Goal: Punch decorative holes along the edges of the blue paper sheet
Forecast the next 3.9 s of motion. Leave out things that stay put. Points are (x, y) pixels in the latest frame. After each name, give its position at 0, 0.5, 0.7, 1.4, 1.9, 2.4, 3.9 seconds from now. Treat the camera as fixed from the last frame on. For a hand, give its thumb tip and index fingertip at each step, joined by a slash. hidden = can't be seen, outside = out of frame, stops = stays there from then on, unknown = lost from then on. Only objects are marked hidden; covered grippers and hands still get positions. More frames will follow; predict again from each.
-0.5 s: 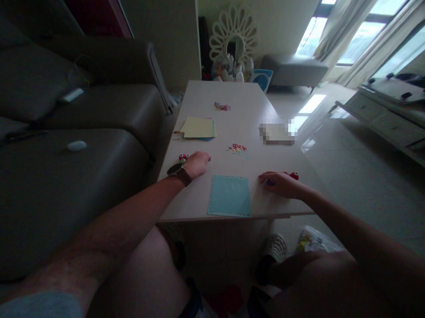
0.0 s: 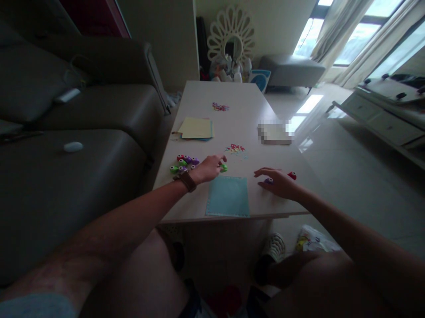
blue paper sheet: (227, 196) (227, 196) (227, 196) (229, 198) (231, 199) (232, 199) (228, 206)
green craft hole punch: (224, 167) (244, 185) (245, 185) (256, 177) (256, 178) (252, 179) (249, 189)
left hand: (223, 170)/(226, 163) (246, 186)/(243, 176) (245, 189)/(243, 178) (227, 191)/(230, 177) (230, 186)/(231, 186) (232, 186)/(234, 184) (236, 203)/(240, 193)
right hand: (258, 183)/(254, 178) (243, 190)/(239, 185) (243, 189)/(241, 186) (255, 180)/(254, 176) (256, 181)/(254, 177) (252, 183)/(251, 178) (250, 189)/(250, 190)

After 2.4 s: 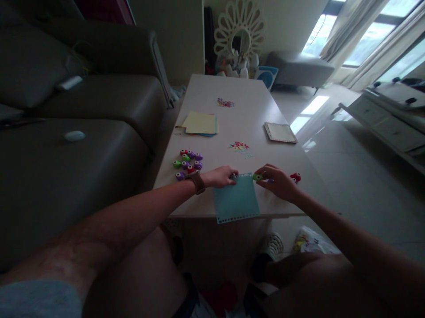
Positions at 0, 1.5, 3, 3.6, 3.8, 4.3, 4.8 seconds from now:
blue paper sheet: (236, 197) (232, 204) (236, 205) (234, 204) (234, 204) (234, 206) (230, 210)
green craft hole punch: (257, 178) (252, 188) (252, 186) (264, 184) (269, 187) hidden hidden
left hand: (235, 184)/(238, 182) (239, 202)/(243, 191) (237, 200)/(250, 180) (238, 199)/(244, 191) (238, 200)/(243, 191) (237, 200)/(242, 192) (234, 204)/(240, 197)
right hand: (256, 182)/(256, 177) (253, 188)/(253, 188) (251, 183)/(251, 183) (264, 184)/(261, 182) (270, 187)/(265, 184) (266, 187)/(254, 172) (256, 185)/(246, 176)

